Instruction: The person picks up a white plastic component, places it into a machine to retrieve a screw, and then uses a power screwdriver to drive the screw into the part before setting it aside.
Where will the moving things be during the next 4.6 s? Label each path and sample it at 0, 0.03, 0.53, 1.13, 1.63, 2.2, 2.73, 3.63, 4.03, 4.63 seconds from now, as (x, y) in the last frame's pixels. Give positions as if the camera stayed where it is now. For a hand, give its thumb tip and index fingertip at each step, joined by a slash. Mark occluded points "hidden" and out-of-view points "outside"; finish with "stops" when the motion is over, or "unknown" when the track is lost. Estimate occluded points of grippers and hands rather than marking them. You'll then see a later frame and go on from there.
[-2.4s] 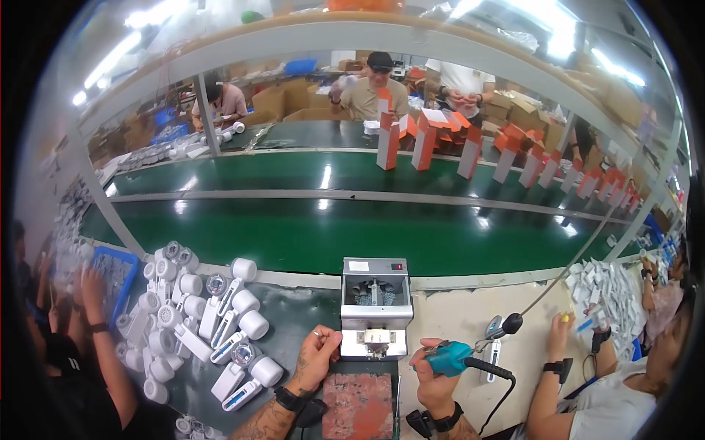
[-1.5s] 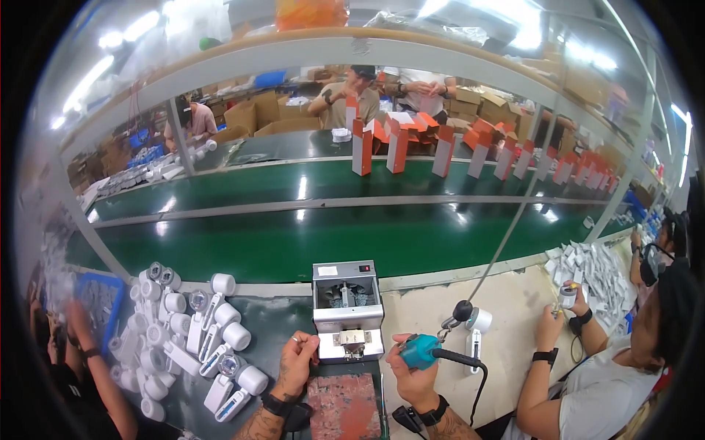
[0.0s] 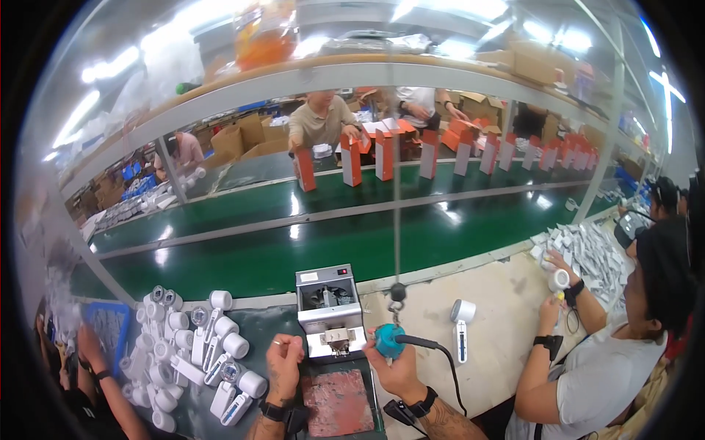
teal power screwdriver: (389, 340) (389, 338) (446, 378) (462, 378) (413, 370) (354, 316) (373, 351) (354, 314) (373, 343) (382, 367)
white plastic handheld fan: (462, 328) (462, 328) (462, 328) (432, 357) (362, 387) (359, 387) (358, 388) (360, 386) stops
left hand: (300, 341)/(301, 345) (298, 340)/(299, 344) (451, 326)/(432, 319) (425, 366)/(418, 356) (356, 392)/(354, 379) (360, 397)/(358, 377) (362, 398)/(355, 380) (361, 397)/(357, 377) (358, 393)/(355, 376) (355, 394)/(356, 376)
right hand: (370, 349)/(372, 339) (368, 349)/(370, 339) (421, 388)/(425, 368) (440, 388)/(444, 365) (397, 382)/(391, 370) (330, 324)/(336, 320) (351, 362)/(357, 346) (331, 325)/(339, 316) (349, 351)/(357, 339) (364, 380)/(368, 366)

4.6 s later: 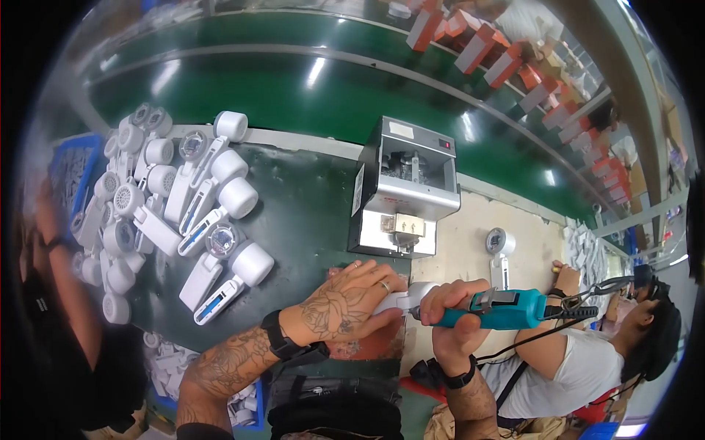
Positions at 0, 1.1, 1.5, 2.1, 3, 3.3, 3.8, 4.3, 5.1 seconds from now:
teal power screwdriver: (490, 310) (520, 264) (510, 266) (510, 268) (498, 283) (499, 284) (494, 285) stops
white plastic handheld fan: (404, 300) (297, 257) (87, 182) hidden hidden hidden hidden hidden hidden
left hand: (393, 314)/(400, 289) (282, 285)/(266, 254) (89, 199)/(80, 195) (87, 197)/(80, 193) (349, 212)/(351, 191) (359, 226)/(351, 196) unknown
right hand: (476, 327)/(453, 294) (508, 257)/(501, 241) (494, 265)/(486, 243) (488, 270)/(484, 246) (475, 284)/(472, 254) (477, 285)/(472, 255) (474, 287)/(470, 254) stops

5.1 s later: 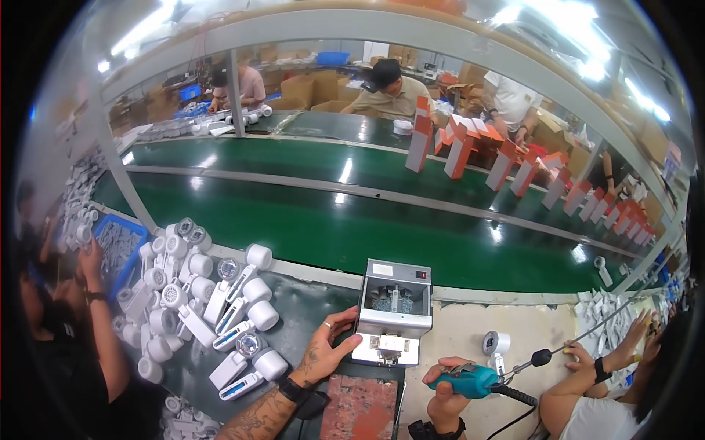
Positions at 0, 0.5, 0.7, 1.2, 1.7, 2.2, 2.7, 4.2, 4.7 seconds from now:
teal power screwdriver: (468, 382) (468, 381) (469, 381) (467, 382) (466, 382) (465, 381) (466, 381) (461, 372) (465, 361)
right hand: (440, 384)/(448, 360) (440, 386)/(446, 361) (441, 387)/(448, 361) (439, 389)/(446, 361) (439, 386)/(445, 360) (438, 385)/(445, 360) (439, 385)/(446, 359) (436, 375)/(448, 346) (439, 363)/(454, 340)

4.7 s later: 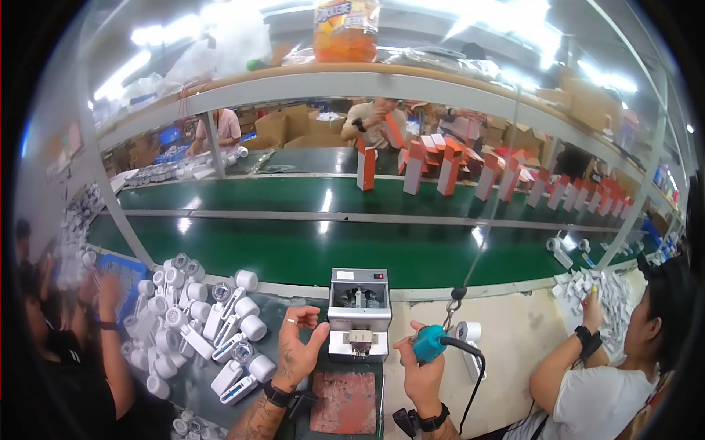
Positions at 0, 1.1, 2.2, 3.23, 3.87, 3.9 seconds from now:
teal power screwdriver: (428, 343) (477, 413) (388, 330) (400, 348) (405, 348) (410, 355)
white plastic handheld fan: (471, 351) (432, 373) (376, 393) stops
left hand: (330, 329)/(321, 313) (427, 377)/(422, 365) (364, 399)/(367, 380) stops
right hand: (403, 346)/(415, 326) (455, 417)/(459, 395) (362, 337)/(367, 330) (375, 351)/(381, 348) (377, 348)/(379, 344) (381, 356)/(383, 348)

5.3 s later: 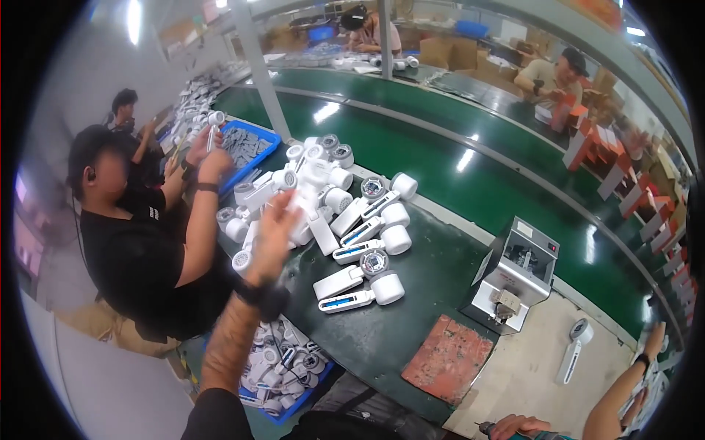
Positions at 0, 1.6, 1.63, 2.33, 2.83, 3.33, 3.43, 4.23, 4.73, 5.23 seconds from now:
teal power screwdriver: (523, 436) (563, 407) (567, 398) (555, 302) (553, 352) (547, 349) (547, 345) (557, 360) (544, 373) (556, 377)
white plastic handheld fan: (575, 349) (485, 371) (483, 373) (477, 363) (479, 364) (479, 364) (478, 363) (481, 361) (478, 361) (481, 369)
left hand: (297, 211)/(294, 196) (475, 370)/(481, 358) (474, 369)/(480, 357) (468, 373)/(485, 348) (469, 373)/(482, 352) (468, 374)/(483, 349) (469, 373)/(483, 350) (470, 366)/(485, 350) (466, 368)/(482, 354) (466, 374)/(482, 361)
right hand: outside/(530, 420) (545, 417)/(536, 381) (550, 406)/(540, 370) (540, 298)/(531, 291) (535, 352)/(528, 334) (526, 345)/(522, 341) (532, 343)/(526, 336) (540, 357)/(532, 339) (525, 375)/(517, 362) (559, 379)/(550, 361)

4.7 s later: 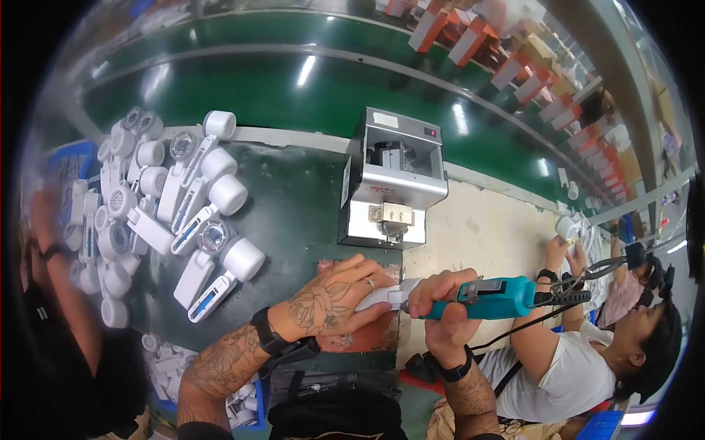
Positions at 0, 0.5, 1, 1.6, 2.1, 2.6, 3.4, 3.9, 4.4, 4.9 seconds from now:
teal power screwdriver: (485, 299) (500, 290) (542, 229) (486, 240) (478, 245) (461, 249) (473, 350) (505, 332) (502, 348) (518, 264)
white plastic handheld fan: (391, 297) (401, 303) (110, 192) hidden hidden hidden hidden hidden hidden hidden
white plastic handheld fan: hidden hidden hidden (496, 266) (496, 266) (496, 266) (496, 266) (476, 293) (408, 309) (400, 299)
left hand: (382, 308)/(392, 284) (386, 313)/(397, 292) (116, 219)/(103, 204) (362, 189)/(351, 156) (336, 192)/(337, 198) (332, 196)/(331, 208) (500, 272)/(481, 252) (465, 303)/(458, 289) (396, 314)/(393, 296) (392, 312)/(389, 282)
right hand: (462, 315)/(442, 290) (505, 293)/(483, 272) (539, 216)/(523, 207) (468, 232)/(470, 218) (452, 239)/(456, 221) (427, 244)/(438, 228) (451, 363)/(462, 333) (493, 348)/(481, 311) (498, 350)/(476, 320) (505, 267)/(473, 237)

